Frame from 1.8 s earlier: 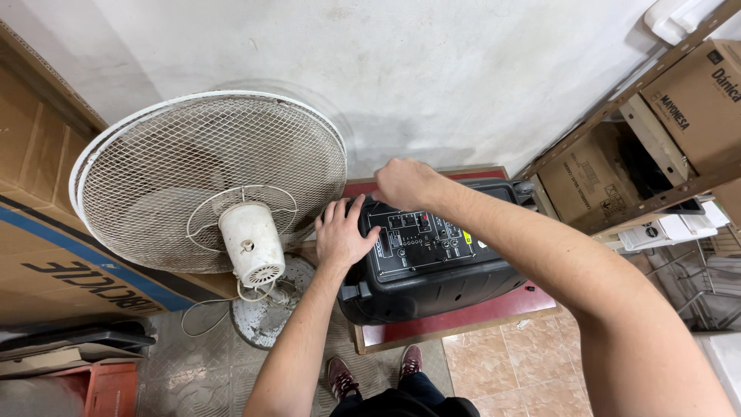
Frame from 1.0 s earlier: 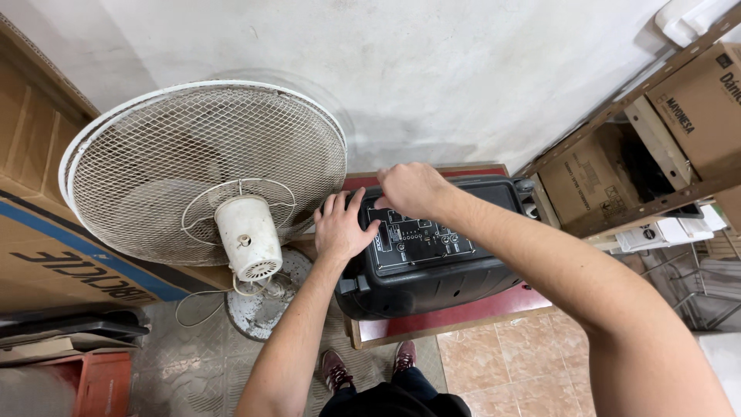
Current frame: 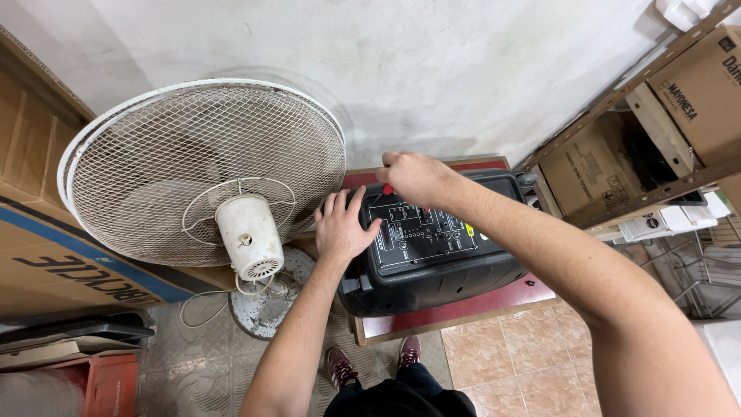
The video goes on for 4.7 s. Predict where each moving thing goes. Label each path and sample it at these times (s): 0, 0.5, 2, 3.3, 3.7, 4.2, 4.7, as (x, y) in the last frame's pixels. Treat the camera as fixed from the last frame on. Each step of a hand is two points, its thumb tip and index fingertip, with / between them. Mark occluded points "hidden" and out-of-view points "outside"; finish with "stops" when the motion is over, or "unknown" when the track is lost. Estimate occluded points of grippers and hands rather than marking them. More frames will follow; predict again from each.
red and dark blue screwdriver: (388, 190) (378, 190) (382, 192) (380, 196) (378, 195) (375, 193) (372, 200)
right hand: (397, 194)/(393, 183) (380, 192)/(382, 180) (386, 193)/(387, 180) (372, 191)/(393, 187) (372, 194)/(395, 187) (379, 196)/(383, 187) (368, 197)/(385, 189)

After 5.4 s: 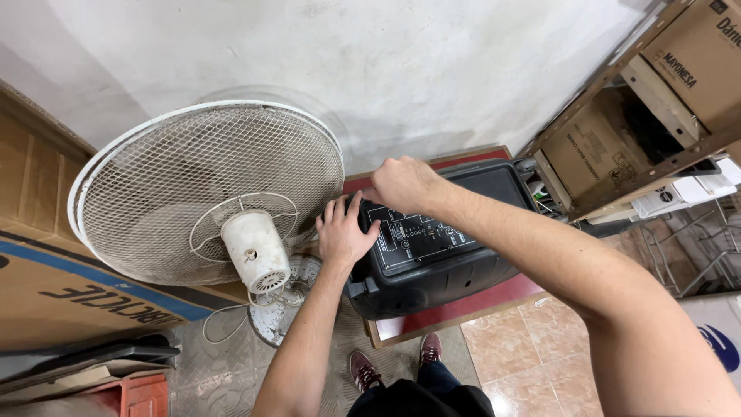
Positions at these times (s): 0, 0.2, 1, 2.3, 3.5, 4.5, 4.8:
red and dark blue screwdriver: hidden hidden (380, 193) hidden (394, 245) (393, 251) (393, 252)
left hand: (377, 223)/(359, 193) (377, 224)/(359, 194) (376, 225)/(359, 194) (378, 222)/(361, 196) (394, 259)/(392, 261) stops
right hand: (370, 193)/(384, 191) (371, 200)/(378, 178) (381, 193)/(388, 186) (395, 252)/(408, 244) (393, 248)/(404, 235) (389, 247)/(405, 238) (388, 247)/(412, 242)

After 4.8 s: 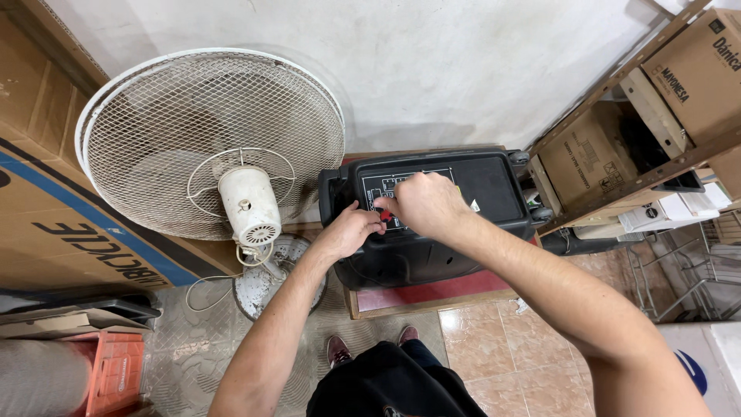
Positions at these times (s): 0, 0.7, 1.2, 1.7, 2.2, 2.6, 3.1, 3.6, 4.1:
red and dark blue screwdriver: (386, 215) (382, 208) (385, 214) (385, 217) (386, 218) (385, 221) (395, 209) (423, 201) (419, 202)
left hand: (386, 229)/(384, 232) (383, 230)/(381, 233) (385, 230)/(383, 235) (384, 232)/(381, 236) (384, 231)/(382, 236) (385, 234)/(381, 235) (393, 230)/(390, 230) (412, 223)/(415, 224) (410, 221)/(412, 222)
right hand: (382, 202)/(405, 202) (387, 221)/(382, 199) (381, 201)/(403, 201) (385, 202)/(405, 206) (386, 206)/(401, 205) (379, 213)/(401, 209) (397, 212)/(406, 203) (427, 199)/(433, 193) (424, 200)/(427, 192)

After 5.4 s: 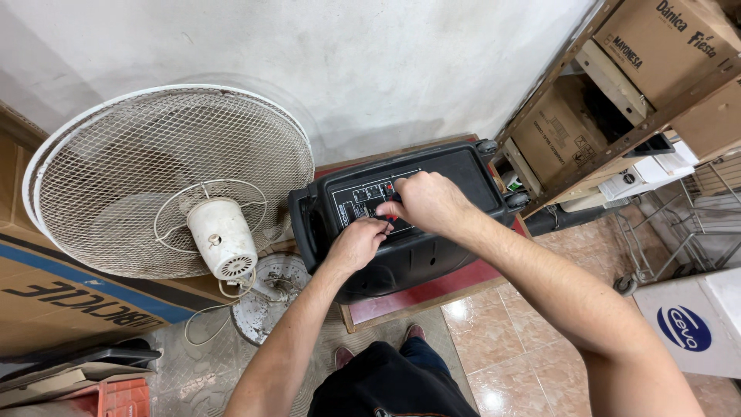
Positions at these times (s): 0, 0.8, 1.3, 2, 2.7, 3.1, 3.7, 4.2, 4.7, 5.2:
red and dark blue screwdriver: (393, 217) (393, 202) (392, 214) (390, 216) (393, 211) (395, 215) (392, 214) (392, 217) (396, 214) (389, 225)
right hand: (381, 208)/(407, 200) (387, 214)/(396, 195) (389, 211)/(396, 202) (381, 207)/(406, 198) (393, 219)/(391, 198) (387, 198)/(406, 198) (389, 208)/(409, 202) (387, 209)/(408, 204) (393, 222)/(402, 212) (379, 218)/(400, 207)

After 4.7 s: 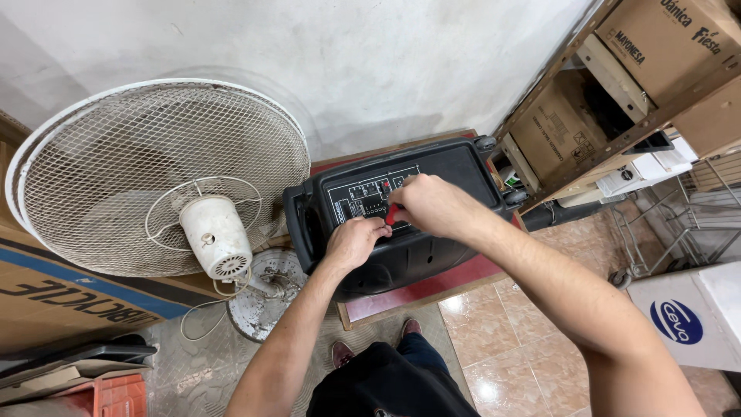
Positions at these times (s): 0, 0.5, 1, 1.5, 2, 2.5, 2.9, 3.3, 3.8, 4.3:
red and dark blue screwdriver: (393, 212) (385, 223) (399, 211) (412, 199) (422, 195) (422, 194) (420, 202) (423, 207) (422, 205) (420, 211)
left hand: (387, 231)/(388, 229) (388, 233)/(385, 232) (391, 234)/(385, 234) (415, 218)/(409, 215) (415, 215)/(417, 212) (414, 216)/(417, 213) (416, 219)/(416, 213) (417, 220)/(416, 217) (418, 221)/(418, 219) (419, 221)/(414, 223)
right hand: (390, 221)/(398, 210) (375, 217)/(397, 205) (378, 229)/(391, 217) (410, 210)/(418, 197) (425, 192)/(428, 180) (423, 191)/(427, 179) (419, 191)/(433, 183) (426, 197)/(437, 192) (426, 207)/(424, 200) (415, 203)/(437, 197)

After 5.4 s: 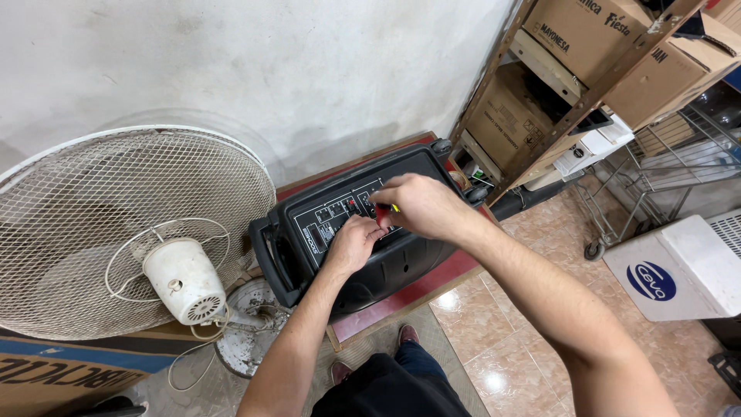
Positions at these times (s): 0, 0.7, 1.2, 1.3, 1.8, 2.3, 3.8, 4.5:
red and dark blue screwdriver: (381, 212) (383, 212) (385, 223) (386, 227) (387, 225) (387, 217) (413, 201) (410, 199)
left hand: (385, 232)/(381, 236) (385, 232)/(381, 234) (386, 236)/(382, 239) (387, 237)/(381, 240) (388, 237)/(385, 239) (387, 237)/(385, 240) (413, 239)/(412, 211) (412, 238)/(407, 209)
right hand: (382, 225)/(376, 205) (390, 216)/(385, 199) (383, 213)/(395, 206) (382, 221)/(396, 208) (382, 216)/(398, 212) (387, 225)/(394, 207) (413, 191)/(417, 185) (412, 192)/(416, 186)

